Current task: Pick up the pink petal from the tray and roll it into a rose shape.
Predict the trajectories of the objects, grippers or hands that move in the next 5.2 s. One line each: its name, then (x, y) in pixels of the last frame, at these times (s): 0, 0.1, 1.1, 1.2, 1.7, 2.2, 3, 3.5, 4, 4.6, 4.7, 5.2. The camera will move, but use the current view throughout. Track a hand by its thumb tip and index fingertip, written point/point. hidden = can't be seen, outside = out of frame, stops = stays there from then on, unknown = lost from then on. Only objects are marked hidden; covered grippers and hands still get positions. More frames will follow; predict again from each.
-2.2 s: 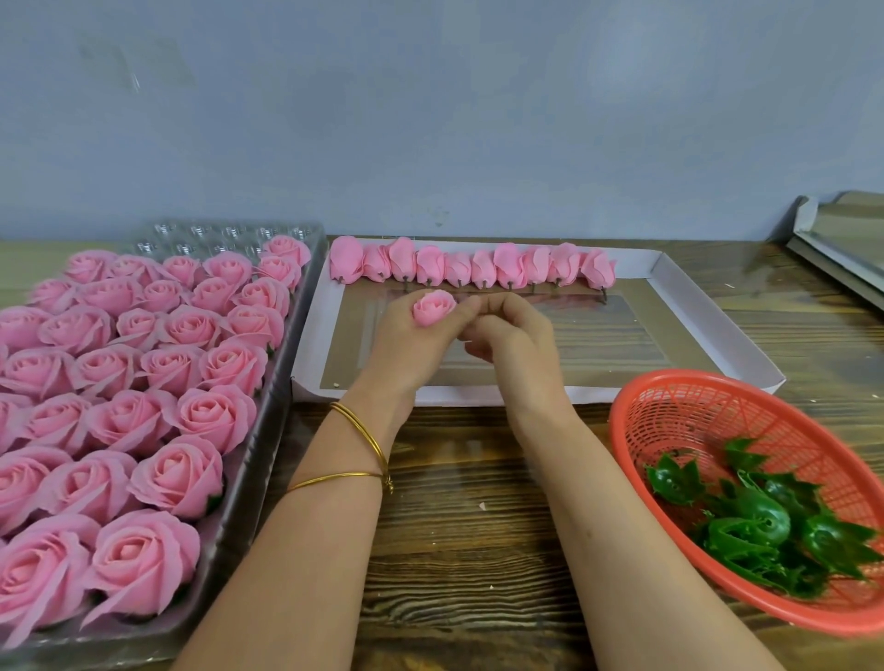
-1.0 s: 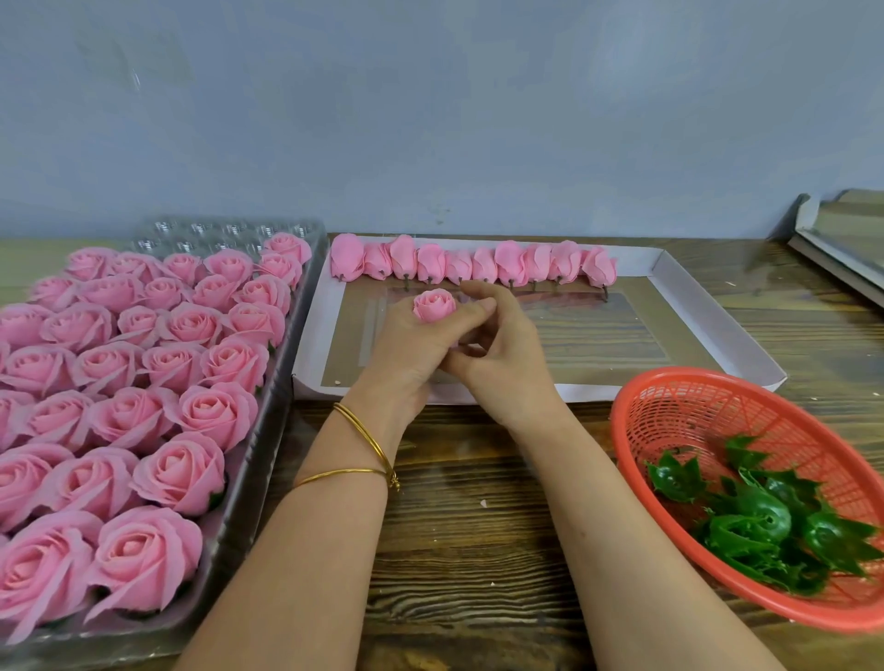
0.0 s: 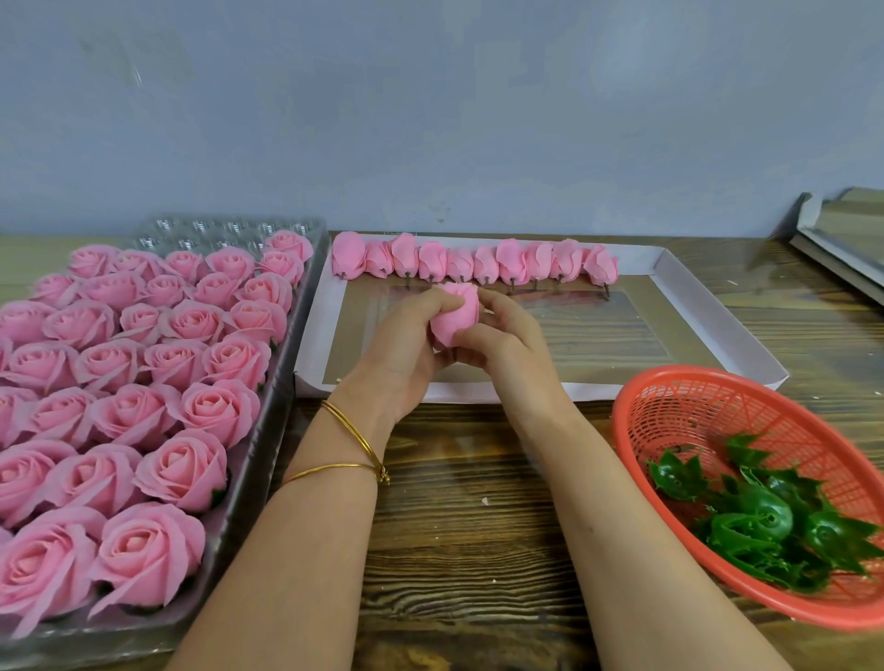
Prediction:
pink rolled rose bud: (454, 313) (454, 311) (461, 318) (461, 320) (452, 322) (446, 315) (434, 308) stops
left hand: (459, 304)/(470, 292) (462, 303)/(471, 292) (487, 310)/(492, 308) (486, 310)/(493, 311) (459, 279)/(474, 302) (474, 284)/(479, 306) (477, 285)/(484, 310) (473, 281)/(483, 298) (479, 291)/(486, 301) (484, 304)/(480, 304) stops
right hand: (456, 337)/(451, 292) (452, 338)/(453, 292) (485, 304)/(472, 310) (485, 307)/(470, 311) (452, 331)/(458, 313) (438, 342)/(453, 292) (437, 343)/(454, 290) (425, 346)/(454, 290) (435, 348)/(442, 300) (446, 346)/(440, 297) stops

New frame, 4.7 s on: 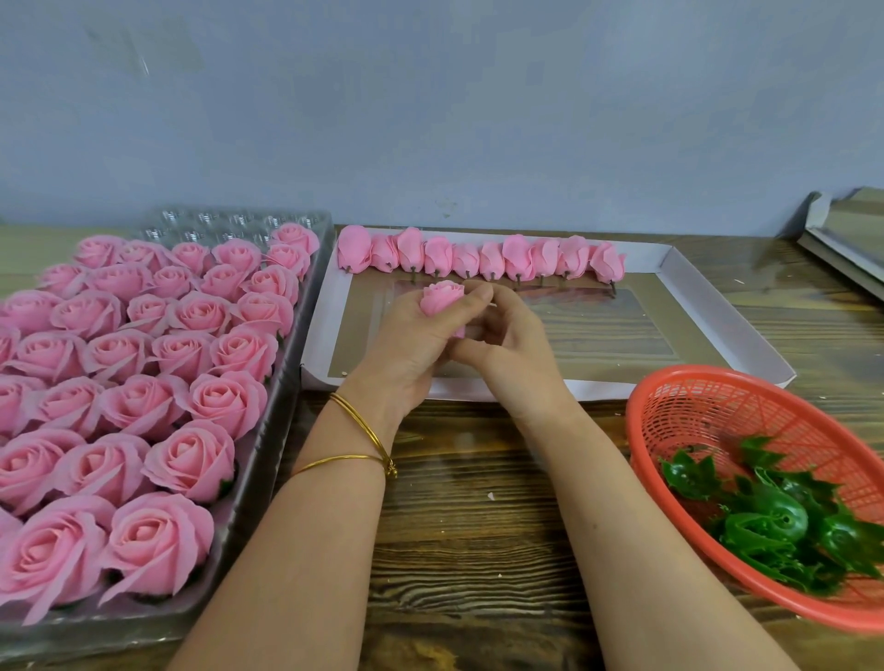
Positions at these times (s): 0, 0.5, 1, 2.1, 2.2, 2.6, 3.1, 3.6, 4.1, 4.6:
pink rolled rose bud: (442, 300) (444, 301) (444, 305) (456, 315) (457, 314) (451, 315) (449, 312) (448, 315) (437, 306) (442, 300)
left hand: (492, 297)/(490, 296) (491, 301)/(489, 301) (488, 294)/(489, 296) (475, 318)/(484, 310) (470, 316)/(485, 303) (471, 326)/(485, 326) (468, 308)/(479, 317) (477, 273)/(481, 309) (488, 287)/(483, 303) (491, 294)/(475, 309)
right hand: (447, 343)/(448, 293) (453, 342)/(445, 295) (443, 348)/(450, 298) (445, 345)/(451, 298) (445, 347)/(449, 299) (437, 351)/(450, 299) (435, 341)/(457, 291) (427, 342)/(454, 286) (436, 350)/(458, 292) (477, 287)/(482, 278)

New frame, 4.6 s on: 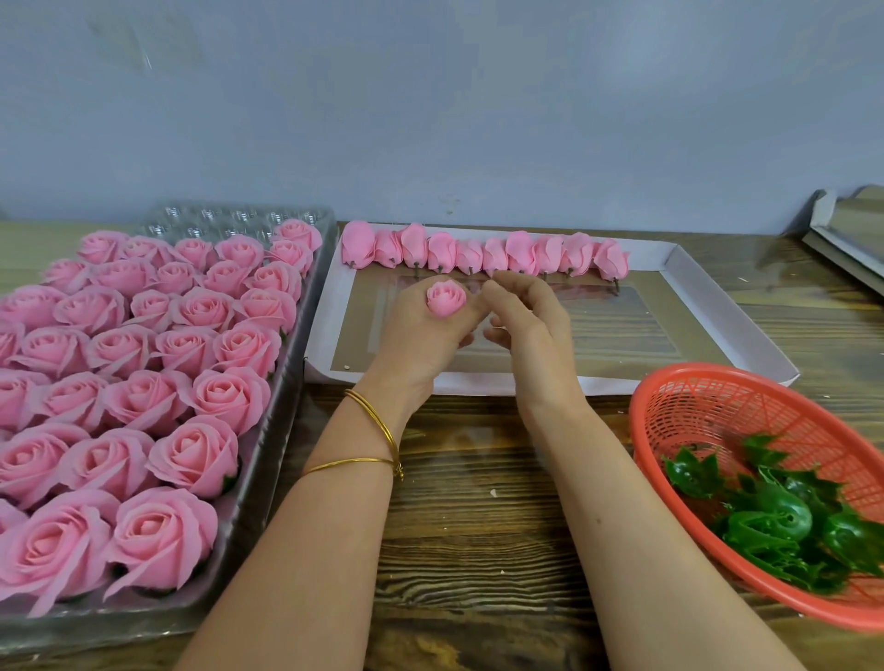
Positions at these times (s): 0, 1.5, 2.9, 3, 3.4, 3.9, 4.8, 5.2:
pink rolled rose bud: (445, 297) (443, 297) (448, 298) (448, 297) (444, 298) (449, 295) (461, 311) (455, 315)
left hand: (494, 292)/(478, 306) (492, 288)/(495, 300) (493, 288)/(496, 309) (496, 289)/(495, 310) (493, 291)/(492, 303) (497, 293)/(491, 304) (508, 306)/(517, 306) (510, 301)/(515, 312)
right hand: (481, 284)/(485, 275) (440, 336)/(465, 275) (444, 343)/(457, 289) (447, 342)/(463, 283) (449, 342)/(455, 284) (448, 341)/(467, 279) (470, 295)/(474, 287) (459, 302)/(467, 293)

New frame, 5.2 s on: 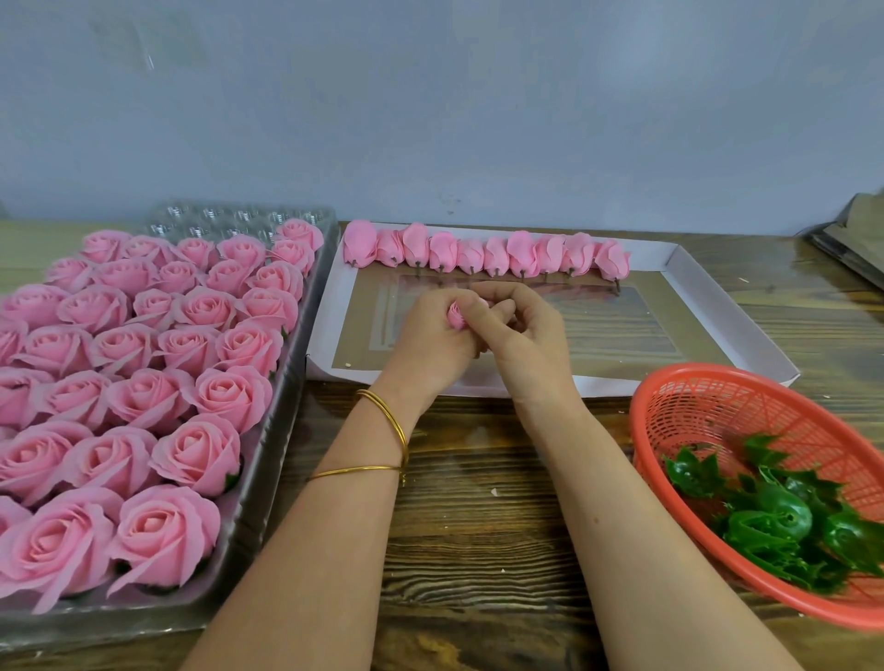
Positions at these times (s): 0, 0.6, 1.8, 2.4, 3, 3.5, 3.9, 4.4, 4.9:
pink rolled rose bud: (456, 314) (456, 300) (446, 295) (447, 298) (451, 296) (445, 296) (452, 297) (449, 297) (443, 297)
left hand: (510, 300)/(516, 312) (494, 287)/(511, 311) (484, 265)/(487, 310) (497, 284)/(496, 313) (492, 271)/(499, 309) (486, 268)/(481, 321) (495, 285)/(502, 305) (489, 284)/(498, 300) (479, 272)/(501, 279)
right hand: (460, 301)/(468, 293) (484, 290)/(464, 302) (445, 344)/(453, 290) (452, 341)/(460, 286) (443, 340)/(461, 289) (450, 341)/(455, 291) (447, 337)/(464, 284) (474, 306)/(470, 285) (446, 283)/(449, 283)

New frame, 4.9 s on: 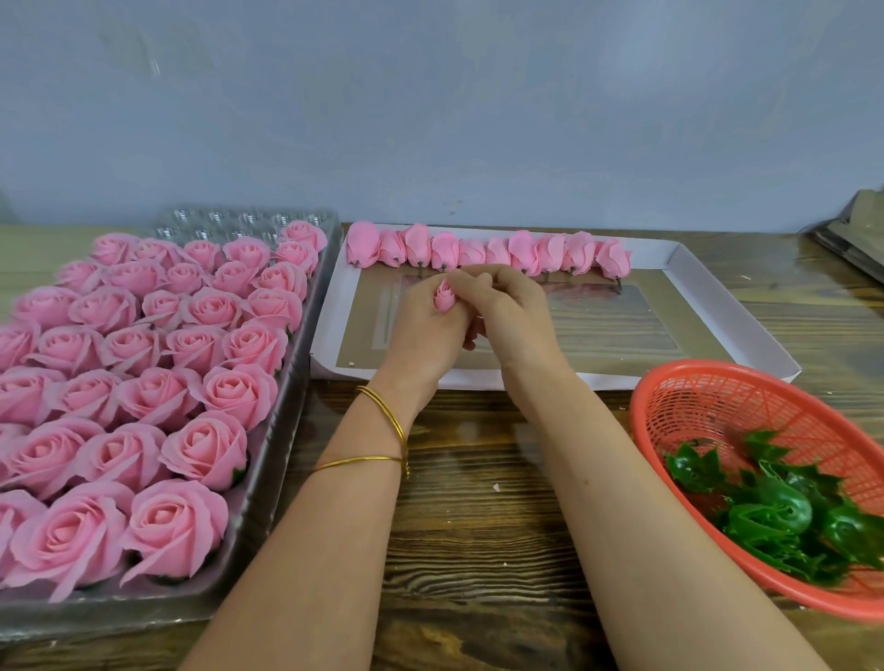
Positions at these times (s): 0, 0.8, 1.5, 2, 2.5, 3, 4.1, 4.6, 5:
pink rolled rose bud: (445, 296) (442, 298) (423, 290) (424, 286) (427, 297) (423, 284) (428, 287) stops
left hand: (480, 271)/(502, 278) (473, 275)/(488, 296) (455, 250)/(468, 290) (464, 247)/(470, 292) (446, 250)/(464, 281) (465, 255)/(477, 285) (460, 253)/(475, 291) (471, 255)/(479, 304) (470, 260)/(485, 290)
right hand: (448, 282)/(450, 282) (443, 281)/(438, 292) (428, 331)/(446, 277) (424, 325)/(460, 269) (422, 331)/(453, 274) (436, 329)/(448, 277) (432, 332)/(452, 279) (439, 329)/(445, 282) (433, 325)/(453, 277)

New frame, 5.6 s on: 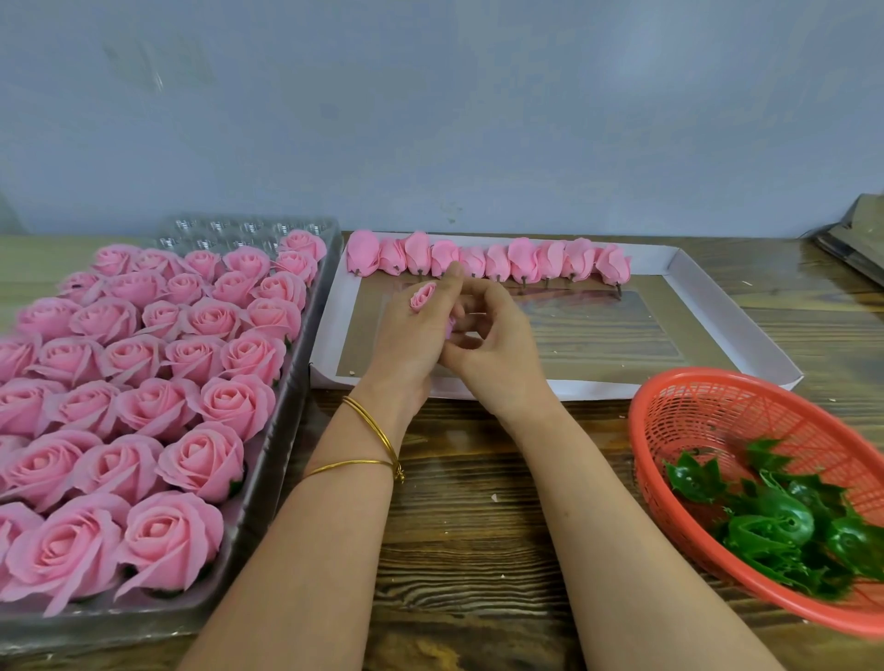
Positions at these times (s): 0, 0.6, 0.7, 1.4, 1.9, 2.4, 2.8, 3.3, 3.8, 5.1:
pink rolled rose bud: (424, 297) (425, 296) (424, 297) (426, 294) (447, 316) (445, 318) (440, 314) (420, 301) stops
left hand: (460, 260)/(465, 314) (469, 268)/(480, 307) (461, 263)/(463, 312) (465, 275)/(474, 295) (490, 298)/(491, 327) (493, 298)/(493, 330) (478, 288)/(496, 314) (454, 272)/(468, 294) (460, 269)/(467, 289) (453, 263)/(465, 305)
right hand: (432, 344)/(443, 290) (441, 337)/(440, 292) (435, 340)/(443, 289) (438, 334)/(446, 286) (440, 301)/(447, 292) (445, 311)/(454, 290) (443, 297)/(442, 307) (430, 349)/(436, 296) (433, 332)/(436, 286) (435, 342)/(437, 288)

